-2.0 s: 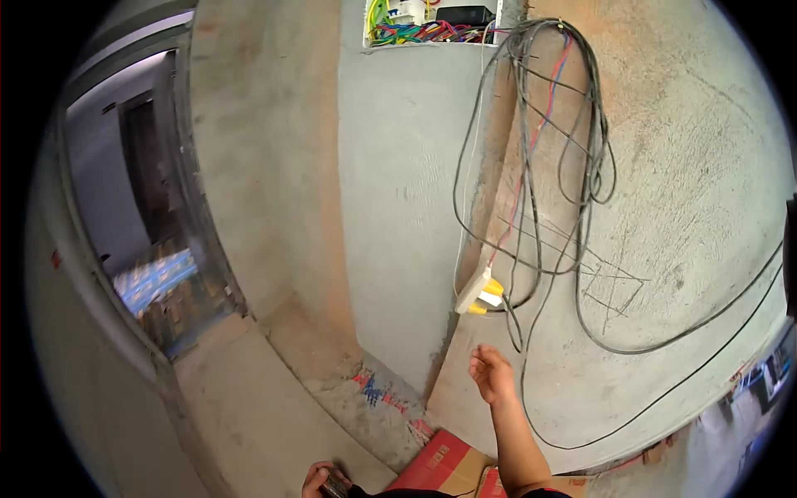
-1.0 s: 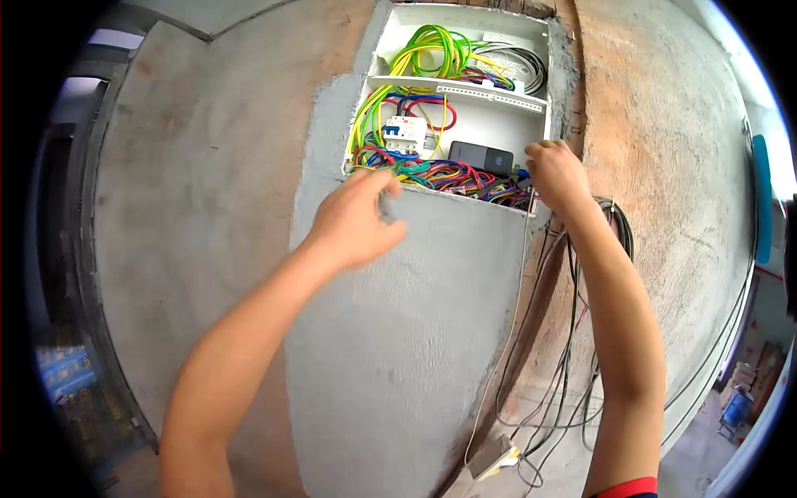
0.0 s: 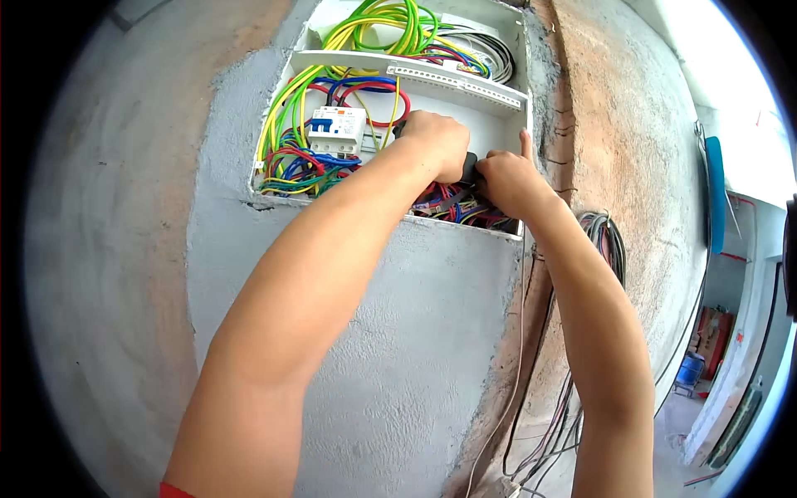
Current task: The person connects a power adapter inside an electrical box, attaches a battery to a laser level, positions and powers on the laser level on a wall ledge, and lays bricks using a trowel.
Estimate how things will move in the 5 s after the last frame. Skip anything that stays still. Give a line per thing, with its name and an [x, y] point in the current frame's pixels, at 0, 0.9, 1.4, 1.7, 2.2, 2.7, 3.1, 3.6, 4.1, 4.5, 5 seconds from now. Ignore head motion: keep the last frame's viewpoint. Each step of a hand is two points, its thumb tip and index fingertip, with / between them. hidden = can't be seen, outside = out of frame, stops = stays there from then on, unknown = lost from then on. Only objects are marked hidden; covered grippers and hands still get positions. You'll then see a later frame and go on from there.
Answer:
small black battery pack: hidden [443, 133] [416, 264] [426, 283] [437, 299] [460, 282] [509, 185] [510, 160] [493, 165] [491, 172] [487, 153]
black power adapter with short cable: [455, 166] [459, 153] [459, 153] [459, 153] [459, 153] [459, 153] [459, 153] [459, 153] [446, 159] [439, 161] [415, 104]
blue plug with thin white cord: [479, 178] [500, 156] [457, 282] [455, 290] [473, 309] [495, 302] [535, 201] [526, 167] [521, 158] [517, 151] [511, 143]
left hand: [442, 165]/[441, 157] [448, 166]/[458, 90] [419, 283]/[456, 203] [411, 289]/[466, 229] [426, 296]/[474, 252] [464, 298]/[495, 236] [493, 193]/[532, 141] [499, 175]/[525, 119] [450, 183]/[429, 160] [444, 182]/[439, 162] [451, 122]/[439, 107]
right hand: [494, 175]/[490, 180] [501, 156]/[497, 157] [467, 287]/[471, 284] [461, 297]/[471, 299] [461, 310]/[473, 308] [462, 315]/[508, 258] [502, 215]/[530, 154] [511, 142]/[522, 146] [506, 168]/[508, 168] [499, 176]/[507, 163] [507, 152]/[512, 138]

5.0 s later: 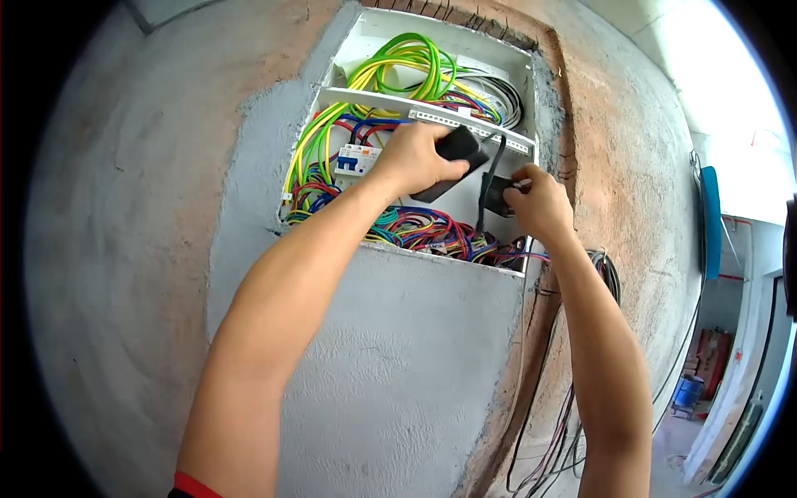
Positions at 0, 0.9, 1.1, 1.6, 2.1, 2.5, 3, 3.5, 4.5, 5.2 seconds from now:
small black battery pack: [498, 195] [435, 201] [437, 203] [439, 201] [442, 201] [446, 201] [446, 201] [446, 201] [446, 201] hidden
black power adapter with short cable: [451, 164] [227, 430] [233, 439] [223, 448] [240, 461] [238, 468] [247, 470] [251, 493] hidden hidden
blue plug with thin white cord: [521, 187] [467, 195] [466, 204] [470, 194] [477, 195] [481, 198] [486, 204] [486, 204] [486, 204] hidden
left hand: [469, 168]/[457, 152] [220, 451]/[204, 396] [229, 455]/[221, 428] [228, 475]/[219, 448] [246, 495]/[236, 468] outside/[232, 472] outside/[241, 474] outside outside unknown
right hand: [517, 195]/[521, 181] [448, 194]/[454, 188] [465, 193]/[470, 195] [471, 195]/[472, 188] [470, 200]/[470, 193] [485, 185]/[478, 196] [507, 182]/[496, 196] [569, 209]/[552, 214] outside unknown

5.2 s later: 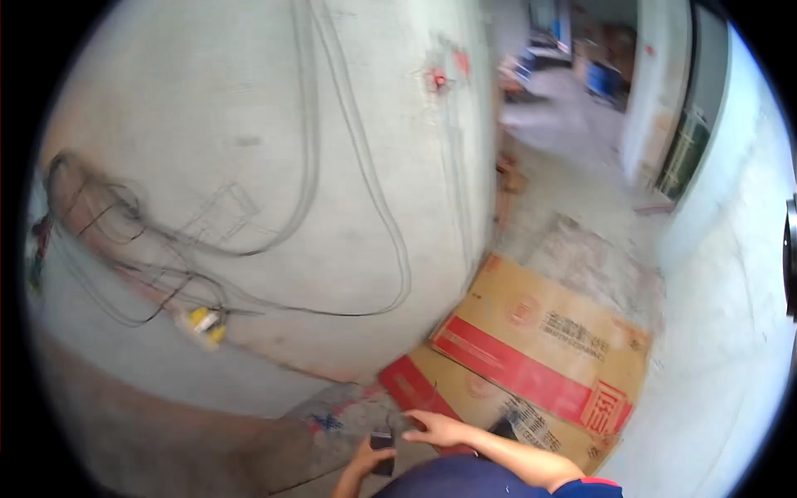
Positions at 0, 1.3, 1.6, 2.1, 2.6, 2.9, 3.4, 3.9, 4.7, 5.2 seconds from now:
black power adapter with short cable: [382, 453] [605, 169] [602, 145] [601, 103] [585, 88] [574, 83] [569, 72] [553, 66] stops
left hand: [398, 453]/[391, 439] [600, 185]/[597, 175] [605, 150]/[597, 143] [601, 105]/[599, 98] [586, 90]/[583, 85] [575, 83]/[572, 79] [570, 70]/[568, 68] [556, 67]/[552, 67] [555, 76]/[552, 78] [555, 71]/[552, 74]
right hand: [410, 437]/[410, 414] [640, 167]/[635, 169] [626, 145]/[621, 150] [614, 105]/[608, 106] [592, 89]/[593, 90] [581, 84]/[582, 85] [581, 76]/[582, 77] [572, 69]/[572, 70] [590, 87]/[590, 88] [579, 70]/[580, 70]

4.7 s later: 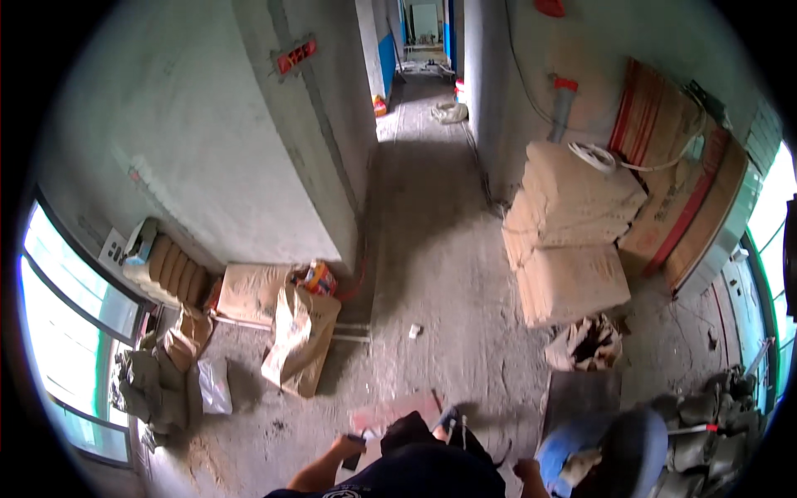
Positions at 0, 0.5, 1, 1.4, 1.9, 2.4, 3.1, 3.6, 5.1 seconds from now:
black power adapter with short cable: [352, 452] [367, 341] [370, 198] [374, 152] [378, 117] [386, 100] [394, 72] [401, 76] [401, 47]
left hand: [369, 451]/[363, 447] [378, 337]/[370, 341] [386, 190]/[375, 192] [383, 192]/[380, 201] [383, 114]/[374, 118] [388, 100]/[388, 100] [399, 70]/[394, 74] [404, 75]/[403, 77] [404, 46]/[402, 48]
right hand: [515, 466]/[517, 470] [490, 277]/[492, 277] [491, 237]/[495, 241] [447, 115]/[448, 119] [460, 140]/[463, 142] [425, 76]/[425, 77] [445, 83]/[445, 85] [430, 54]/[431, 55] [431, 50]/[431, 51]

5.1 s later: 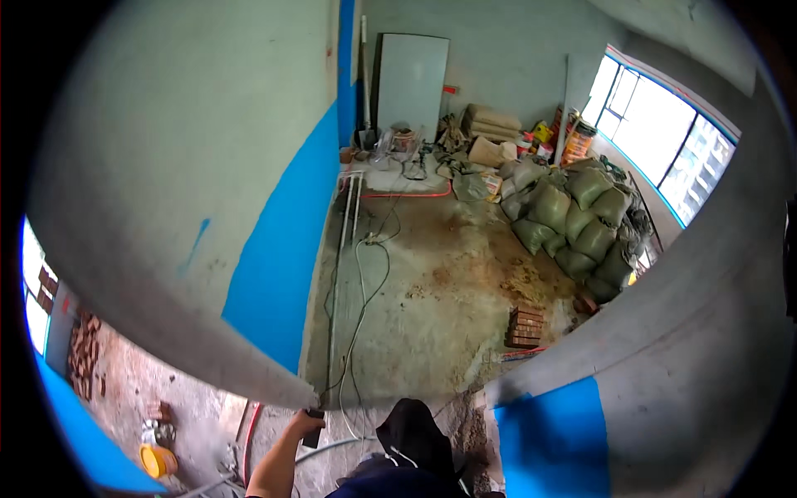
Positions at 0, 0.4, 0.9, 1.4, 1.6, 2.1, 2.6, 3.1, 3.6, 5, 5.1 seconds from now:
black power adapter with short cable: [313, 427] [387, 312] [431, 223] [471, 173] [480, 159] [494, 141] [506, 135] [522, 151] [523, 160] stops
left hand: [325, 427]/[317, 422] [400, 312]/[396, 306] [436, 225]/[435, 225] [479, 165]/[481, 166] [488, 152]/[490, 154] [496, 135]/[500, 138] [512, 134]/[510, 134] [523, 149]/[524, 149] [522, 162]/[530, 164] stops
right hand: [468, 466]/[468, 470] [471, 373]/[470, 378] [461, 223]/[455, 227] [489, 196]/[487, 196] [495, 171]/[492, 173] [501, 147]/[496, 146] [516, 145]/[513, 144] [538, 162]/[535, 163] stops

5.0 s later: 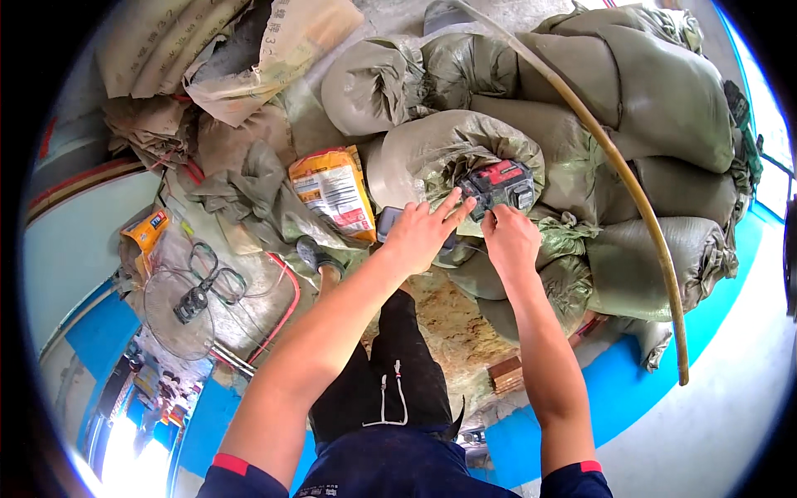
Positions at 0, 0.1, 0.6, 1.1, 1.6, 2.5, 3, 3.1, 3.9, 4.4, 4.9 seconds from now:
black power adapter with short cable: [401, 229] [399, 227] [399, 229] [406, 231] [410, 239] [428, 218] [423, 211] [423, 211] [421, 214] [408, 208] [406, 205]
left hand: [419, 241]/[469, 199] [420, 241]/[469, 198] [425, 254]/[469, 199] [417, 248]/[463, 198] [414, 259]/[439, 200] [426, 234]/[477, 204] [417, 233]/[472, 213] [414, 233]/[470, 214] [425, 232]/[473, 204] [425, 226]/[472, 209] [421, 227]/[472, 208]
right hand: [490, 214]/[497, 222] [489, 212]/[495, 222] [485, 212]/[493, 221] [534, 224]/[517, 239] [508, 232]/[494, 239] [465, 235]/[476, 220] [468, 232]/[479, 219] [469, 228]/[480, 217] [481, 226]/[489, 216] [482, 219]/[489, 216] [502, 243]/[509, 230]

